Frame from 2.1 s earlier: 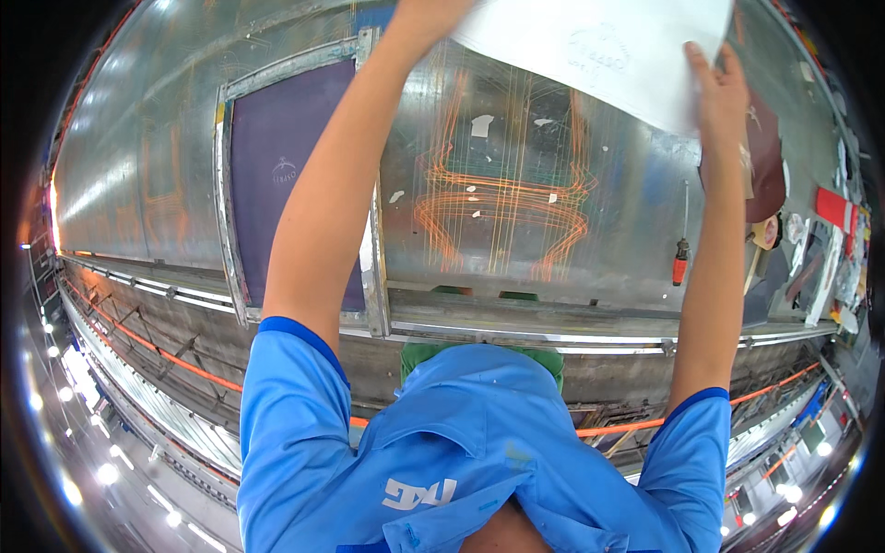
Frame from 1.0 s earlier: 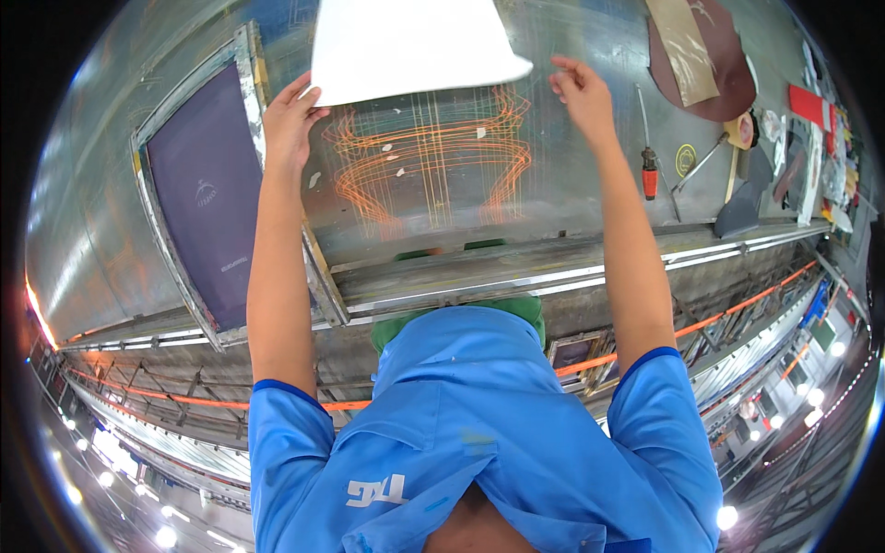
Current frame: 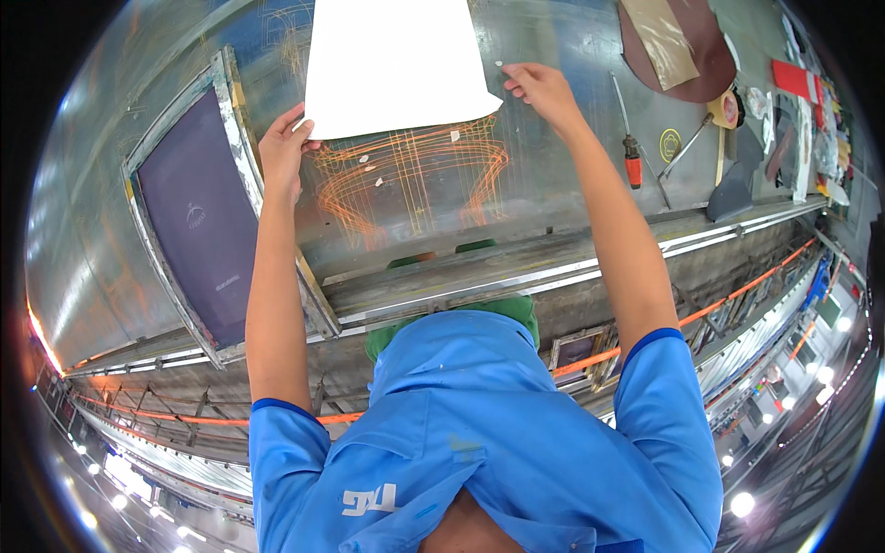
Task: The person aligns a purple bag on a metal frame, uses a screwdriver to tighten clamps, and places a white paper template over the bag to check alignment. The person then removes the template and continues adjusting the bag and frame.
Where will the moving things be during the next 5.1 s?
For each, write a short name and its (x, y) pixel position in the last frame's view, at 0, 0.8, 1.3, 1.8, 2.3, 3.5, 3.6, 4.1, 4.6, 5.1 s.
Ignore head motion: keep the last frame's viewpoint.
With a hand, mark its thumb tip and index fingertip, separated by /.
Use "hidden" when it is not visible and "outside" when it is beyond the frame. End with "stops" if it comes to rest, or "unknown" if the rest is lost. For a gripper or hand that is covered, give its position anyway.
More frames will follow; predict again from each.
white shaped paper template: (394, 41) (388, 46) (386, 47) (381, 51) (390, 67) (385, 54) stops
left hand: (311, 121)/(305, 107) (315, 135)/(307, 122) (312, 137)/(305, 129) (308, 140)/(300, 135) (315, 137)/(303, 137) (306, 145)/(295, 136) (306, 144)/(295, 137) (304, 155)/(295, 150) stops
right hand: (508, 68)/(505, 73) (494, 99)/(499, 100) (490, 105)/(498, 102) (488, 103)/(497, 100) (498, 100)/(507, 99) (499, 94)/(501, 98) (498, 99)/(502, 99) (500, 113)/(503, 113) stops

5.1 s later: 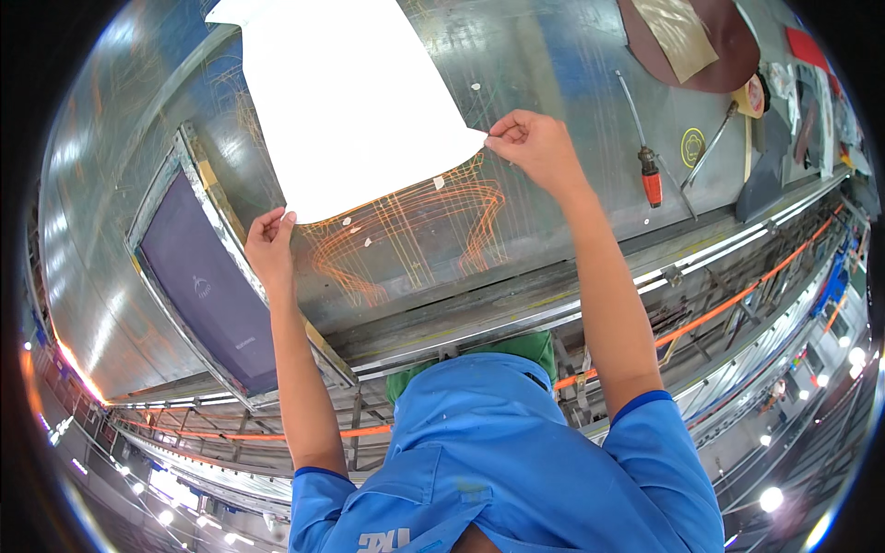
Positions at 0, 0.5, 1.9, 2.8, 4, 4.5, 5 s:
white shaped paper template: (346, 91) (344, 90) (347, 75) (356, 65) (356, 62) (373, 115) (375, 122)
left hand: (291, 214)/(282, 211) (290, 214)/(282, 211) (299, 222)/(273, 218) (314, 216)/(308, 220) (354, 223)/(322, 214) (305, 211)/(296, 212) (299, 207)/(295, 210)
right hand: (490, 141)/(499, 135) (486, 140)/(494, 139) (511, 135)/(517, 133) (526, 128)/(533, 129) (527, 128)/(534, 131) (516, 124)/(524, 122) (506, 122)/(514, 120)

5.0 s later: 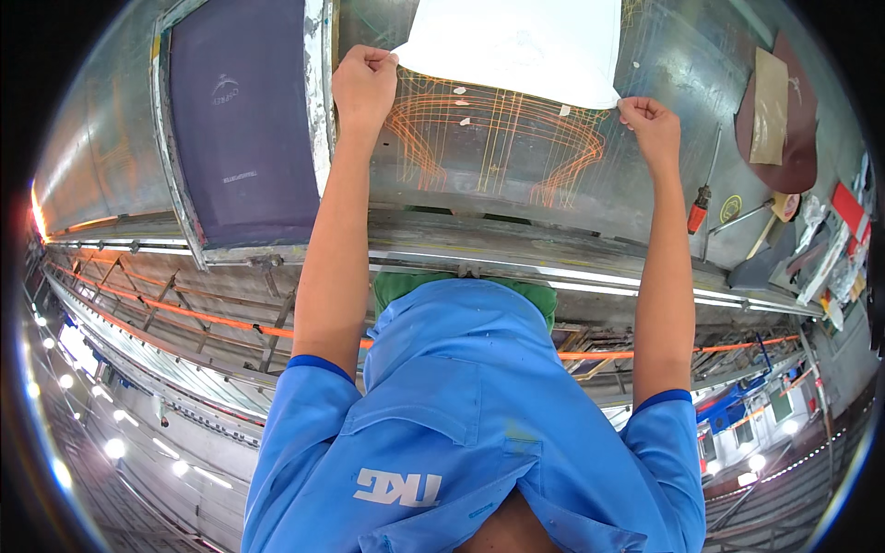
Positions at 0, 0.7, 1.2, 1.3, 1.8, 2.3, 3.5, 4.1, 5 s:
white shaped paper template: (523, 30) (523, 15) outside outside outside outside outside outside outside
left hand: (393, 57)/(383, 59) (395, 58)/(387, 61) (398, 61)/(391, 62) (399, 61)/(392, 63) (398, 58)/(390, 59) (393, 60)/(388, 62) (374, 56)/(364, 61) (384, 58)/(372, 59) outside

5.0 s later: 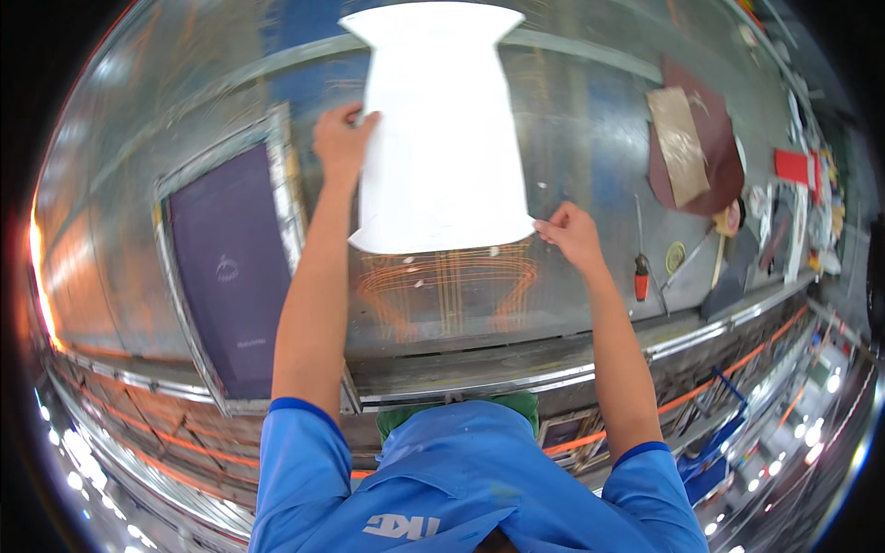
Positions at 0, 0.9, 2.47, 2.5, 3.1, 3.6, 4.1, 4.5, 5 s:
white shaped paper template: (440, 127) (469, 122) (456, 118) (445, 120) (404, 148) (413, 138) (416, 136) (433, 118) (442, 121)
left hand: (377, 117)/(355, 106) (417, 125)/(390, 85) (457, 188)/(445, 157) (469, 210)/(462, 184) (391, 263)/(372, 249) (435, 263)/(404, 229) (421, 260)/(397, 231) (469, 128)/(454, 84) (449, 124)/(450, 88)
right hand: (537, 224)/(553, 227) (531, 227)/(547, 231) (538, 229)/(555, 234) (541, 228)/(557, 235) (554, 218)/(570, 221) (554, 219)/(570, 222) (549, 222)/(566, 224) (542, 225)/(553, 221) (458, 118)/(470, 85)

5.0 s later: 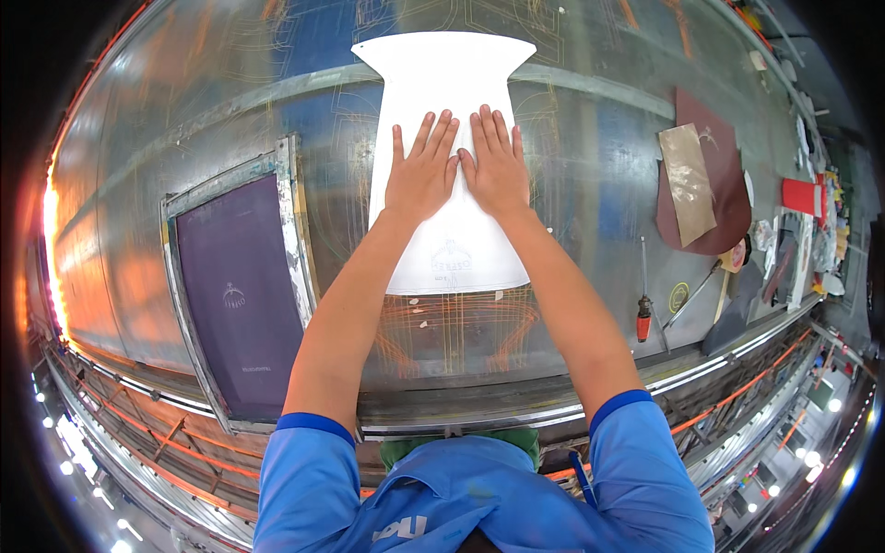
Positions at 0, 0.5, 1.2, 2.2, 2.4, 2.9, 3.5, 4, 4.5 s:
white shaped paper template: (447, 160) (439, 158) (445, 191) (445, 191) (445, 191) hidden hidden hidden hidden
metal-framed purple printing screen: (242, 301) (242, 301) (242, 301) (264, 291) (300, 258) (482, 266) (446, 259) (448, 264) (451, 270)
left hand: (455, 157)/(456, 119) (445, 253)/(434, 206) (426, 316)/(395, 281) (236, 352)/(223, 354) (268, 359)/(241, 338) (393, 342)/(364, 320) (365, 350)/(334, 333) (446, 291)/(423, 251) (453, 279)/(420, 232)
right hand: (464, 151)/(477, 116) (477, 228)/(490, 185) (482, 311)/(511, 280) (350, 339)/(368, 296) (449, 302)/(477, 268) (560, 332)/(586, 312) (527, 338)/(558, 315) (485, 293)/(508, 252) (462, 276)/(492, 233)

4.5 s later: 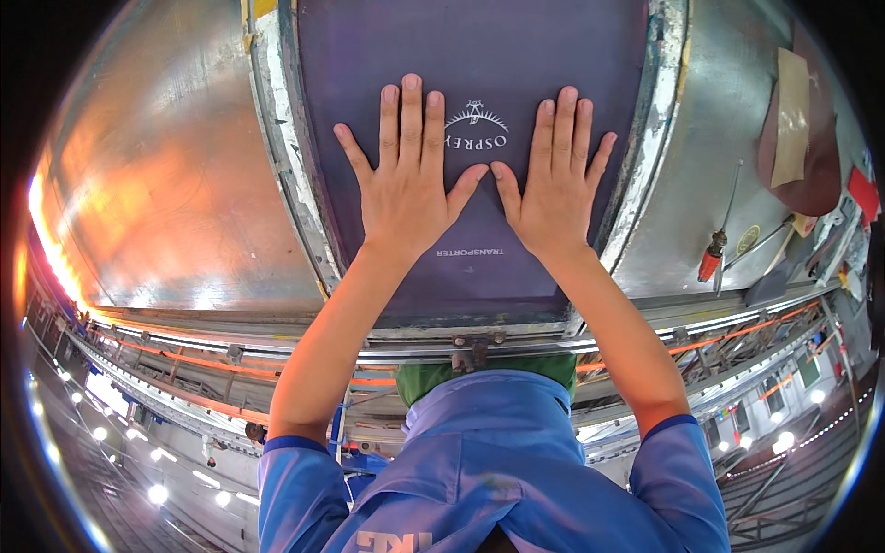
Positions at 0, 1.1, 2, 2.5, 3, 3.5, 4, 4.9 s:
left hand: (480, 166)/(428, 92) (487, 161)/(405, 86) (477, 139)/(410, 74) (435, 246)/(417, 198) (469, 202)/(468, 153) (479, 203)/(484, 157) (479, 206)/(484, 160) unknown
right hand: (495, 163)/(549, 103) (499, 161)/(555, 101) (509, 143)/(560, 87) unknown

